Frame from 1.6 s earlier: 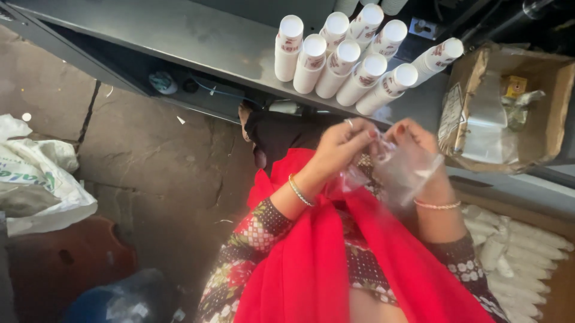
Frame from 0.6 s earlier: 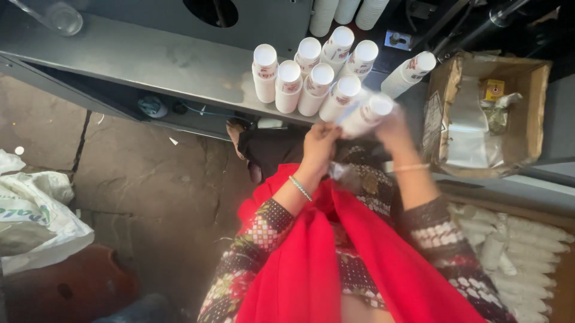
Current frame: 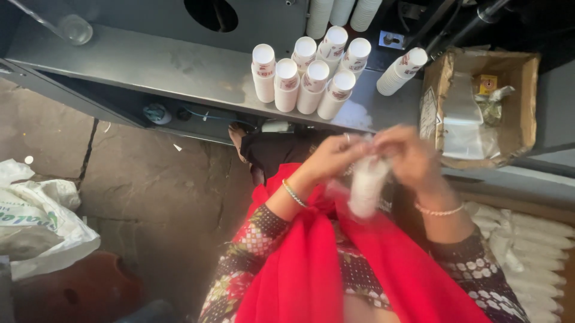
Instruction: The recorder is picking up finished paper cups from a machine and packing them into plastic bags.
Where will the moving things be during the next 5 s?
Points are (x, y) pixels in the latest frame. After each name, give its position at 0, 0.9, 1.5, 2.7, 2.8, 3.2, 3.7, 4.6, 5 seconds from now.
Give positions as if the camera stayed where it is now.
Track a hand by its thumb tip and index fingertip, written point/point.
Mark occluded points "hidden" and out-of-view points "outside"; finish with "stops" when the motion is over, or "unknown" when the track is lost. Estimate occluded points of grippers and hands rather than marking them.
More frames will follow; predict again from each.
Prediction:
stack of paper cups: (336, 96) (336, 96) (336, 96) (336, 96) (336, 96) (342, 146) (369, 176) hidden hidden
clear plastic bag: hidden (344, 166) (359, 163) (372, 103) (366, 88) (344, 153) (362, 175) hidden hidden
left hand: (366, 147)/(370, 142) (336, 117)/(347, 121) (335, 135)/(335, 140) (341, 109)/(346, 107) (335, 98)/(338, 96) (327, 130)/(327, 130) (363, 155)/(366, 144) (361, 147)/(362, 149) (352, 143)/(353, 146)
right hand: (376, 144)/(377, 140) (352, 168)/(353, 158) (382, 147)/(372, 154) (375, 81)/(377, 79) (368, 71)/(368, 66) (349, 115)/(349, 114) (387, 131)/(386, 127) (472, 100)/(470, 106) (460, 105)/(464, 103)

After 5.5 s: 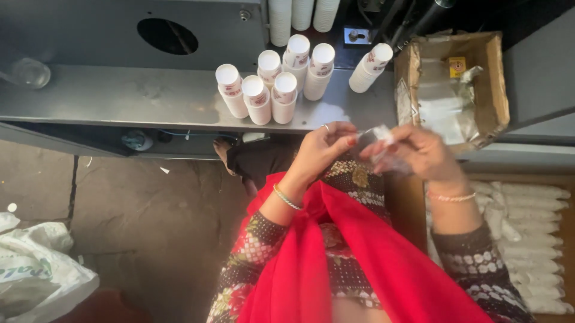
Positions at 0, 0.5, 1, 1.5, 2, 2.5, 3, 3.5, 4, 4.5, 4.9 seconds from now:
stack of paper cups: (318, 72) (313, 76) (300, 106) (300, 106) (300, 106) (331, 107) (327, 102) (355, 181) (348, 192) hidden hidden
clear plastic bag: (382, 148) (331, 167) (328, 156) (323, 168) (328, 159) (334, 111) (327, 102) (355, 178) (349, 189) hidden hidden
left hand: (351, 138)/(352, 129) (322, 148)/(315, 158) (315, 153)/(319, 142) (302, 146)/(308, 152) (323, 161)/(323, 155) (311, 115)/(317, 113) (304, 109)/(307, 109) (345, 122)/(349, 118) (360, 169)/(357, 160) (326, 135)/(329, 136) (322, 132)/(326, 133)
right hand: (393, 150)/(386, 146) (317, 76)/(326, 60) (338, 121)/(336, 111) (332, 142)/(326, 146) (323, 131)/(325, 132) (337, 84)/(337, 88) (335, 89)/(335, 85) (351, 132)/(354, 132) (365, 183)/(375, 172) (446, 73)/(444, 73) (436, 78)/(437, 77)

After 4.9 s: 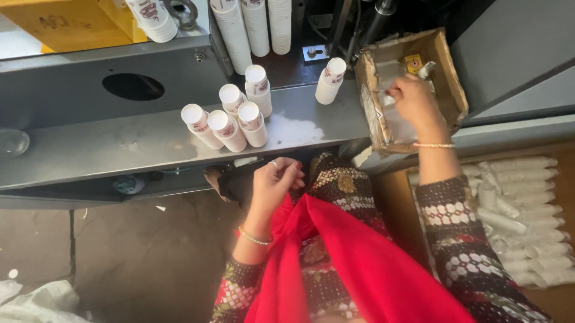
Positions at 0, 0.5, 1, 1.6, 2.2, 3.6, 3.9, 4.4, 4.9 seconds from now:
stack of paper cups: (252, 124) (252, 124) (252, 124) (252, 124) (252, 124) (281, 160) (284, 189) (325, 190) hidden
clear plastic bag: (392, 100) (356, 130) (313, 160) (334, 182) (305, 189) (287, 165) (285, 191) (325, 187) hidden
left hand: (293, 165)/(297, 165) (342, 170)/(335, 146) (273, 163)/(275, 161) (278, 170)/(276, 154) (293, 183)/(287, 182) (255, 142)/(253, 138) (264, 143)/(265, 137) (315, 166)/(311, 159) (290, 148)/(294, 149)
right hand: (393, 92)/(394, 91) (346, 175)/(340, 169) (372, 134)/(373, 136) (289, 168)/(289, 163) (281, 162)/(284, 163) (252, 128)/(256, 124) (263, 151)/(264, 147) (329, 178)/(337, 164) (391, 87)/(394, 92)

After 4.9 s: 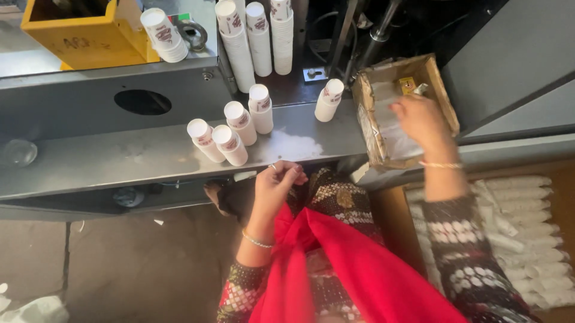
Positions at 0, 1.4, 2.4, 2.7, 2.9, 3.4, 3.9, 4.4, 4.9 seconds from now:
stack of paper cups: (261, 109) (261, 109) (261, 109) (261, 109) (261, 109) (245, 145) (217, 155) stops
clear plastic bag: hidden (295, 186) (290, 184) (289, 193) (293, 183) (278, 204) (285, 214) (293, 205) (281, 121)
left hand: (295, 169)/(299, 169) (241, 180)/(237, 177) (279, 187)/(277, 169) (271, 180)/(271, 171) (266, 172)/(262, 184) (274, 185)/(268, 191) (277, 190)/(272, 169) (284, 194)/(282, 205) (237, 151)/(240, 147)
right hand: (393, 113)/(396, 117) (341, 172)/(338, 165) (305, 184)/(304, 181) (296, 193)/(297, 190) (277, 155)/(279, 145) (254, 144)/(257, 128) (282, 199)/(273, 184) (279, 190)/(282, 189) (259, 121)/(256, 112)

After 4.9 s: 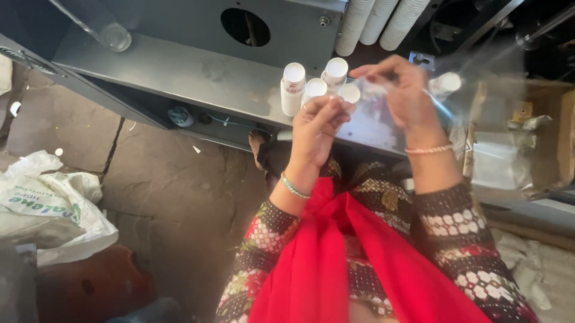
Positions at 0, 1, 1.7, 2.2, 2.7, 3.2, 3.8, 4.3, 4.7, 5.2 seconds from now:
stack of paper cups: (346, 99) (418, 193) hidden hidden hidden hidden hidden hidden hidden hidden
stack of paper cups: (333, 75) (333, 75) (333, 75) (333, 75) (333, 75) (333, 75) (341, 83) (345, 110) stops
clear plastic bag: (395, 97) (391, 187) hidden hidden hidden hidden hidden hidden hidden hidden
clear plastic bag: hidden hidden hidden (514, 125) (421, 166) (364, 167) (317, 151) (325, 160) (364, 157) (357, 176)
left hand: (336, 111)/(340, 109) (391, 174)/(397, 156) (396, 161)/(396, 163) (387, 158)/(386, 160) (419, 172)/(417, 155) (343, 130)/(343, 136) (310, 117)/(302, 117) (322, 135)/(319, 134) (357, 162)/(359, 157) (330, 137)/(333, 141)
right hand: (368, 89)/(371, 78) (425, 134)/(431, 133) (507, 128)/(512, 130) (523, 117)/(532, 121) (429, 157)/(435, 160) (392, 181)/(397, 181) (342, 83)/(352, 65) (363, 120)/(371, 107) (370, 147)/(368, 148) (420, 198)/(411, 189)

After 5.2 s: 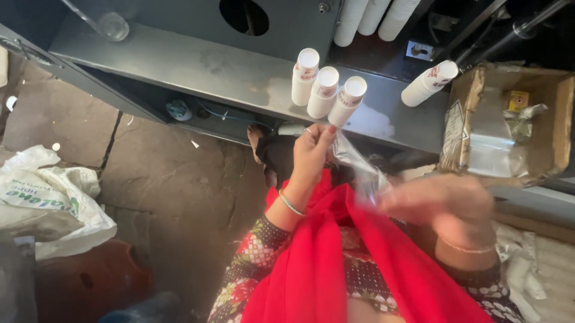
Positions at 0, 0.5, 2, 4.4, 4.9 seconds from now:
stack of paper cups: (347, 101) (347, 101) (354, 161) hidden hidden
clear plastic bag: (361, 170) (384, 177) (354, 164) hidden hidden
left hand: (333, 131)/(335, 135) (362, 151)/(372, 139) (343, 130)/(344, 127) (398, 105)/(392, 107) (347, 88)/(376, 90)
right hand: (430, 193)/(420, 184) (378, 171)/(373, 170) (363, 121)/(362, 119) unknown

